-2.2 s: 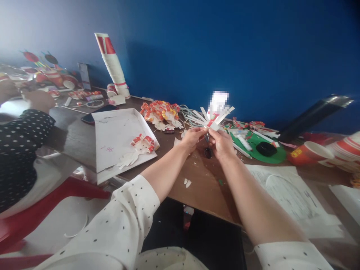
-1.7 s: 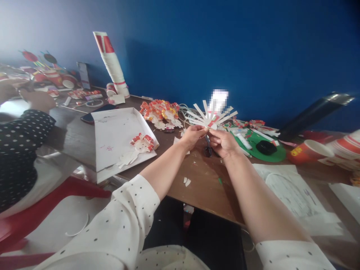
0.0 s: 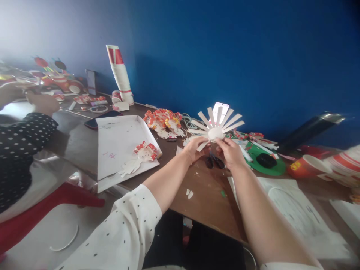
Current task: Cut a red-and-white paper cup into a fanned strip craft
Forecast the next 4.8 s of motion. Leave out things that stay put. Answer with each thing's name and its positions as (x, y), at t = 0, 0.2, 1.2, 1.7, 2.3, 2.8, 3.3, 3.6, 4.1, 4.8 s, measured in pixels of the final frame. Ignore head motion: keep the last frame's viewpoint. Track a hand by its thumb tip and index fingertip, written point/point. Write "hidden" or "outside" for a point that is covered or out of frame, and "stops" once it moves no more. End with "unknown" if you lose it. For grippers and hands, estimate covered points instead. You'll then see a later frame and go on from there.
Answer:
fanned red-and-white paper cup craft: (215, 133) (214, 133) (200, 129) stops
black-handled scissors: (212, 158) (212, 158) (213, 154) (208, 155) (207, 156) (207, 154) (207, 153) (206, 153) stops
left hand: (209, 139)/(209, 140) (210, 140)/(210, 141) (198, 134)/(201, 135) (198, 134)/(199, 134) stops
right hand: (214, 139)/(216, 142) (216, 138)/(217, 141) (213, 158)/(210, 151) (208, 160)/(208, 154) (208, 161)/(207, 154) (208, 159)/(207, 153) (208, 158)/(207, 152) (208, 158)/(206, 152) stops

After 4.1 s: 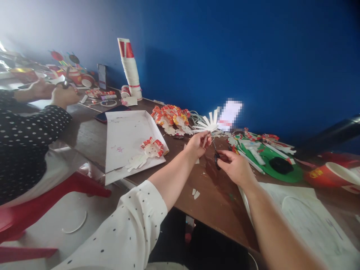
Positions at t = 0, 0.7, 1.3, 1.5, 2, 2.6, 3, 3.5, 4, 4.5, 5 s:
right hand: (217, 159)/(215, 152) (215, 158)/(212, 152) (213, 157)/(212, 151) (214, 156)/(212, 151) (215, 156)/(213, 152) (213, 155)/(211, 152) (214, 155)/(211, 151) (215, 155)/(212, 153) (212, 154)/(208, 154) (213, 153)/(211, 160) (214, 152)/(210, 153)

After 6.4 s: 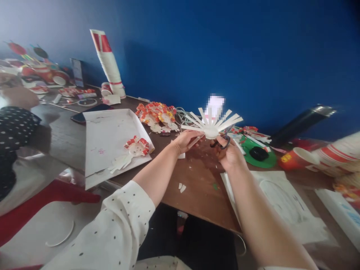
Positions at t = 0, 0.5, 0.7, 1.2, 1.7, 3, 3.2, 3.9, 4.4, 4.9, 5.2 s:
fanned red-and-white paper cup craft: (211, 130) (223, 133) (218, 133) (216, 133) (215, 133) (194, 124) (196, 125) (195, 124) stops
black-handled scissors: (220, 142) (227, 144) (221, 145) (220, 145) hidden (209, 147) stops
left hand: (204, 132)/(204, 136) (215, 140)/(213, 137) (212, 137)/(211, 137) (211, 137)/(208, 139) (211, 136)/(209, 138) (192, 124)/(193, 126) (193, 123)/(193, 128) (193, 124)/(194, 127) (192, 123)/(192, 127) stops
right hand: (218, 137)/(221, 135) (225, 135)/(230, 138) (220, 136)/(225, 138) (218, 137)/(222, 138) unknown

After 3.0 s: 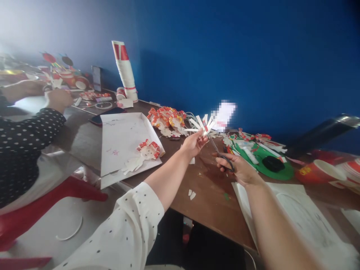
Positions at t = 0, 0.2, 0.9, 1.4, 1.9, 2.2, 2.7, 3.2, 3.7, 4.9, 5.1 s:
fanned red-and-white paper cup craft: (205, 130) (207, 131) (206, 130) (205, 129) (204, 130) (204, 130) (205, 130) (210, 130) stops
left hand: (203, 129)/(204, 132) (204, 129)/(204, 133) (204, 130)/(205, 133) (203, 129)/(203, 133) (204, 128)/(202, 130) (203, 128)/(200, 131) (201, 129)/(201, 131) (211, 136)/(210, 134) (213, 139)/(213, 136) stops

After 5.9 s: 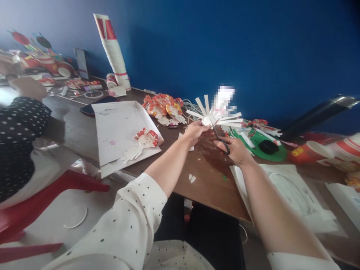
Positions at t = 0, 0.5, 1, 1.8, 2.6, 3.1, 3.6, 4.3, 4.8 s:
fanned red-and-white paper cup craft: (209, 120) (209, 121) (210, 121) (211, 121) (216, 118) (214, 118) (215, 119) (202, 111) (212, 112)
black-handled scissors: (219, 138) (219, 137) (220, 138) (220, 138) (220, 137) (219, 138) (221, 137) (222, 145) (221, 149)
left hand: (213, 125)/(210, 124) (214, 125)/(210, 124) (214, 126)/(211, 124) (214, 128)/(211, 125) (217, 124)/(211, 125) (216, 125)/(209, 126) (214, 125)/(210, 124) (202, 117)/(199, 117) (210, 120)/(208, 120)
right hand: (213, 142)/(211, 141) (214, 141)/(212, 141) (217, 141)/(213, 143) (215, 141)/(213, 143) (214, 139)/(211, 137) (213, 140)/(210, 138) (215, 140)/(212, 138) (221, 152)/(221, 140) (220, 136)/(219, 136)

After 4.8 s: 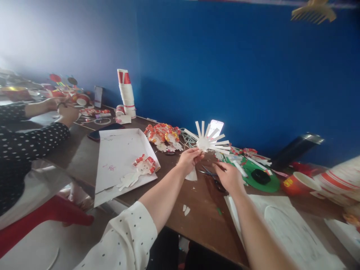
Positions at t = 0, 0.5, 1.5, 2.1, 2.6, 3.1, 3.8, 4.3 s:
fanned red-and-white paper cup craft: (204, 143) (206, 146) (212, 150) (213, 152) (213, 152) (209, 151) (203, 147) (203, 148)
left hand: (203, 150)/(201, 150) (206, 153)/(203, 154) (207, 153)/(206, 154) stops
right hand: (212, 164)/(212, 164) (206, 150)/(203, 153) (208, 150)/(207, 152) (210, 151)/(210, 152) (209, 151)/(208, 152) (204, 151)/(204, 151) (203, 153)/(205, 150) (202, 153)/(204, 152)

